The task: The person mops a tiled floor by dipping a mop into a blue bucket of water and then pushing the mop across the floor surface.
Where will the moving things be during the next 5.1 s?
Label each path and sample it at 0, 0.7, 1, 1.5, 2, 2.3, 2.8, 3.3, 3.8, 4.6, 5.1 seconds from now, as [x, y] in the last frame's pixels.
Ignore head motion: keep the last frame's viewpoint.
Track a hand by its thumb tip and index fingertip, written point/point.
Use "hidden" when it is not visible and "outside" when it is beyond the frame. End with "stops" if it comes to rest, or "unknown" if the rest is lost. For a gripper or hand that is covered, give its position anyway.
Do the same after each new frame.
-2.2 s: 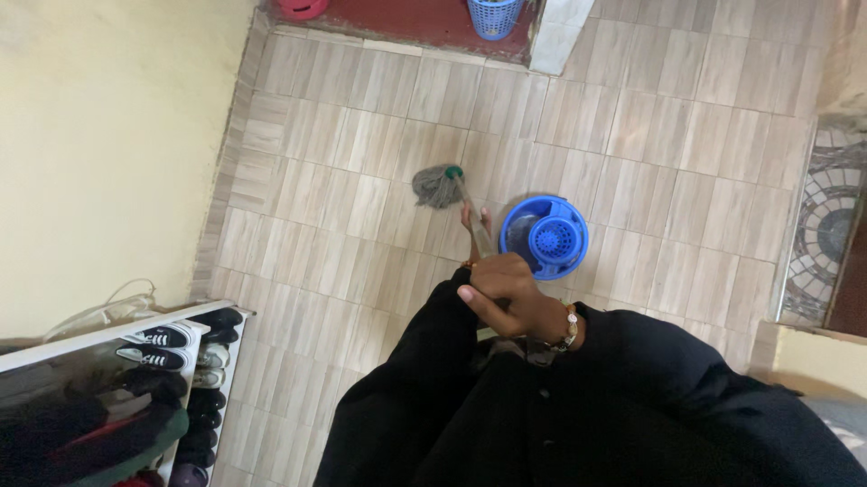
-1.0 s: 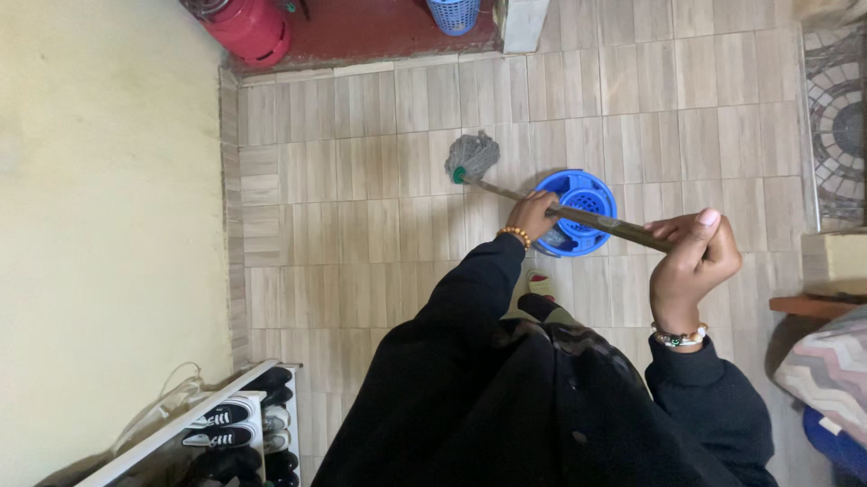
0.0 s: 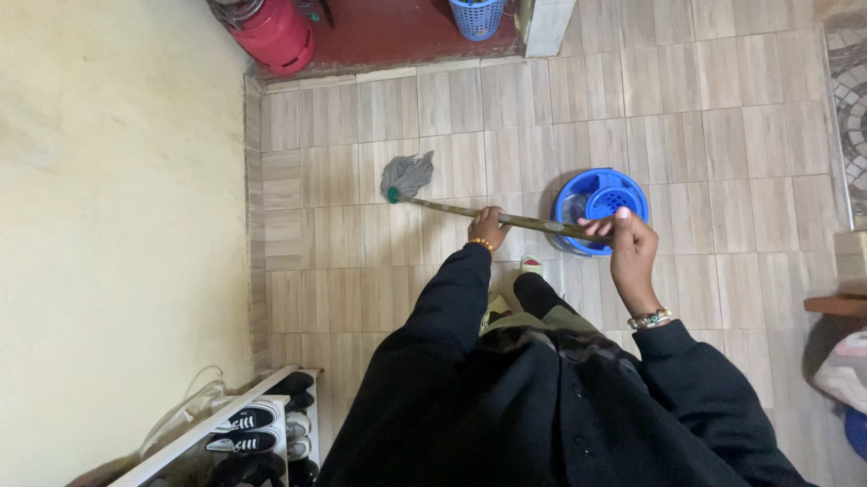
string mop with wooden handle: [463, 211] [482, 204] [507, 175] [546, 124] [573, 100] [579, 104] [532, 145] [482, 161] [451, 161] [416, 171] [442, 148]
left hand: [515, 221]/[506, 207] [547, 209]/[494, 188] [578, 194]/[511, 176] [609, 165]/[539, 142] [625, 165]/[570, 118] [613, 167]/[594, 121] [582, 186]/[573, 182] [541, 201]/[534, 195] [507, 195]/[502, 189] [476, 185]/[464, 173] [509, 165]/[461, 144]
right hand: [624, 210]/[603, 234] [648, 106]/[623, 148] [689, 64]/[657, 128] [687, 72]/[685, 128] [680, 98]/[671, 146] [651, 122]/[647, 150] [663, 145]/[642, 183] [632, 175]/[602, 208] [588, 179]/[567, 202] [566, 122]/[537, 163] [594, 40]/[556, 106]

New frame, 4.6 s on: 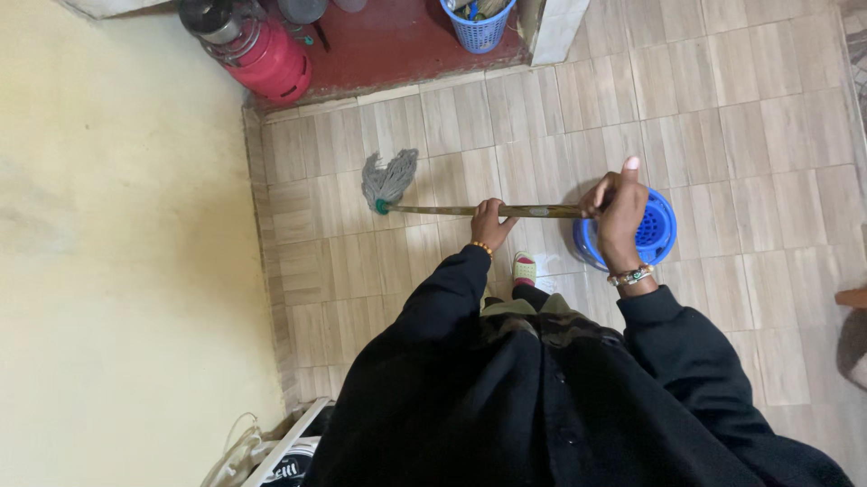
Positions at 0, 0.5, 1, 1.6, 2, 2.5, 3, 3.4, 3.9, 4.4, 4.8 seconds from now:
string mop with wooden handle: [461, 211] [495, 192] [537, 141] [576, 121] [584, 124] [561, 159] [514, 181] [486, 197] [445, 195] [448, 208] [474, 204]
left hand: [519, 215]/[505, 203] [561, 198]/[503, 176] [588, 159]/[533, 135] [628, 143]/[587, 111] [622, 164]/[613, 147] [624, 190]/[601, 192] [575, 216]/[570, 212] [544, 227]/[540, 225] [503, 217]/[497, 212] [514, 215]/[500, 207] [541, 204]/[505, 175]
right hand: [640, 162]/[604, 204] [689, 83]/[638, 153] [685, 84]/[646, 153] [730, 92]/[684, 157] [676, 130]/[668, 178] [685, 172]/[677, 211] [674, 218]/[659, 246] [627, 234]/[615, 262] [559, 213]/[558, 239] [595, 175]/[584, 210] [643, 145]/[608, 195]

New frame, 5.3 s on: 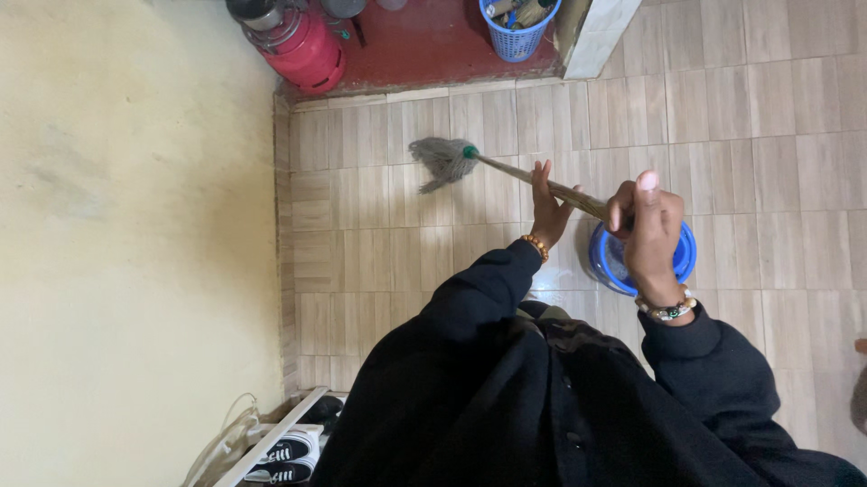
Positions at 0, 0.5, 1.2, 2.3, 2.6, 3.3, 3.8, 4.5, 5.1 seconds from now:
string mop with wooden handle: [522, 174] [550, 178] [514, 217] [426, 210] [410, 212] [423, 220] [455, 214] [526, 208] [520, 239]
left hand: [581, 189]/[544, 160] [604, 209]/[589, 186] [583, 253]/[571, 247] [489, 240]/[483, 232] [475, 237]/[468, 228] [489, 235]/[467, 210] [533, 236]/[485, 196] [580, 248]/[556, 202] [582, 273]/[573, 264]
right hand: [655, 177]/[616, 225] [671, 204]/[631, 245] [680, 279]/[648, 310] [538, 246]/[528, 273] [522, 233]/[516, 259] [573, 186]/[543, 223] [586, 212]/[555, 251] [633, 256]/[599, 288] [687, 318]/[658, 353]

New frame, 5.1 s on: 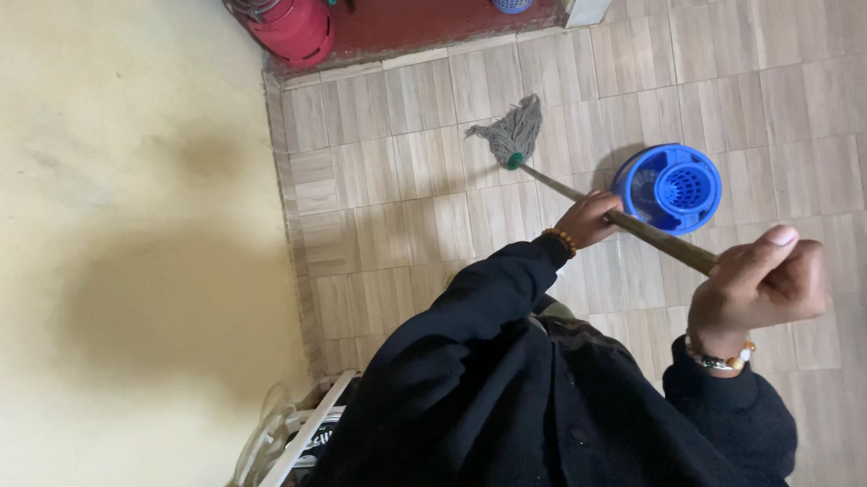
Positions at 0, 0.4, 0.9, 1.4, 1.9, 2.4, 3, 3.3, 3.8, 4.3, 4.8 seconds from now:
string mop with wooden handle: [568, 191] [530, 203] [464, 212] [408, 214] [400, 228] [465, 231] [563, 225] [601, 229] [607, 256] [557, 273] [498, 286]
left hand: [625, 222]/[616, 215] [595, 232]/[588, 229] [529, 237]/[521, 234] [472, 229]/[465, 224] [476, 221]/[464, 221] [537, 206]/[521, 221] [623, 214]/[599, 228] [656, 231]/[627, 236] [667, 265]/[650, 261] [618, 281]/[611, 280] [560, 291]/[552, 291]
right hand: [791, 229]/[754, 273] [761, 246]/[724, 282] [640, 237]/[621, 275] [540, 216]/[537, 244] [571, 175]/[551, 207] [671, 192]/[638, 229] [741, 261]/[730, 305] [760, 285]/[739, 327] outside/[814, 339] [813, 338]/[755, 361] [704, 337]/[663, 362]

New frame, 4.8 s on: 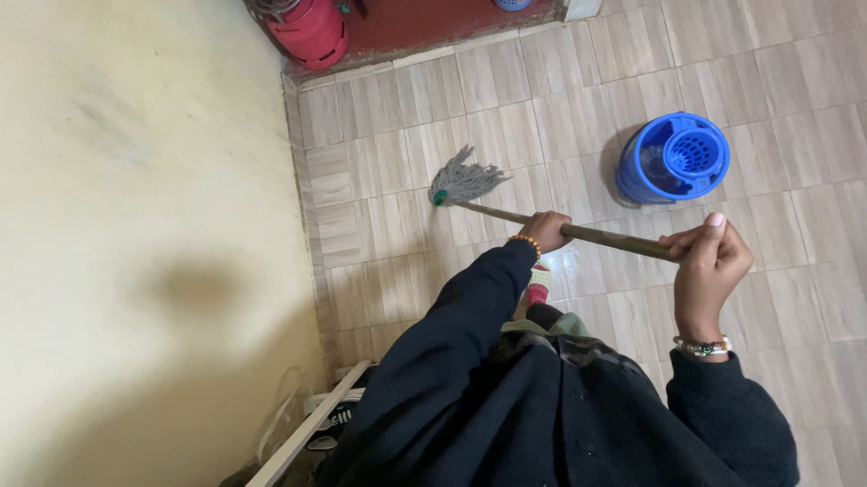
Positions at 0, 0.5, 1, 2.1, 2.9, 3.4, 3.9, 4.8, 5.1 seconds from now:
string mop with wooden handle: [515, 218] [456, 234] [432, 243] [581, 221] [689, 217] [662, 249] [603, 263] [521, 275] [518, 277]
left hand: [573, 234]/[566, 236] [513, 243]/[505, 240] [490, 240]/[481, 237] [625, 201]/[608, 214] [731, 224]/[701, 228] [710, 256]/[699, 257] [660, 273]/[650, 271] [569, 277]/[565, 276] [564, 272]/[559, 274]
right hand: [719, 214]/[680, 252] [606, 223]/[587, 250] [558, 205]/[550, 235] [762, 184]/[762, 228] outside outside outside/[835, 299] [707, 266]/[686, 294] [693, 258]/[677, 288]

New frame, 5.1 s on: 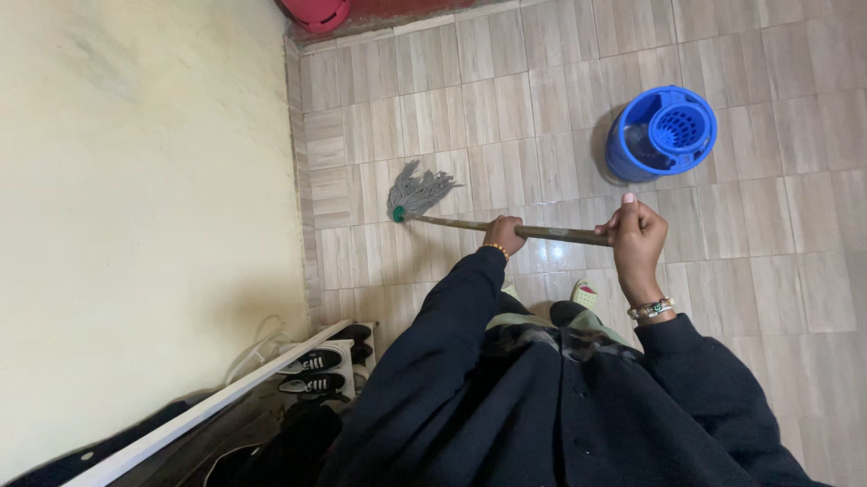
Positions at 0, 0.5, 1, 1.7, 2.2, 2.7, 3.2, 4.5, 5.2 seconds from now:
string mop with wooden handle: [475, 226] [528, 236] [621, 218] [733, 206] [706, 235] [635, 254] [571, 262] [711, 275] [848, 239]
left hand: [526, 230]/[522, 232] [572, 227]/[568, 231] [655, 203]/[647, 215] [755, 205]/[737, 216] [755, 243]/[744, 247] [687, 262]/[680, 260] [615, 266]/[611, 257] [724, 245]/[708, 240] [839, 222]/[826, 213]
right hand: [630, 195]/[614, 226] [709, 166]/[698, 202] [856, 145]/[842, 191] outside outside outside [762, 237]/[752, 269] outside outside

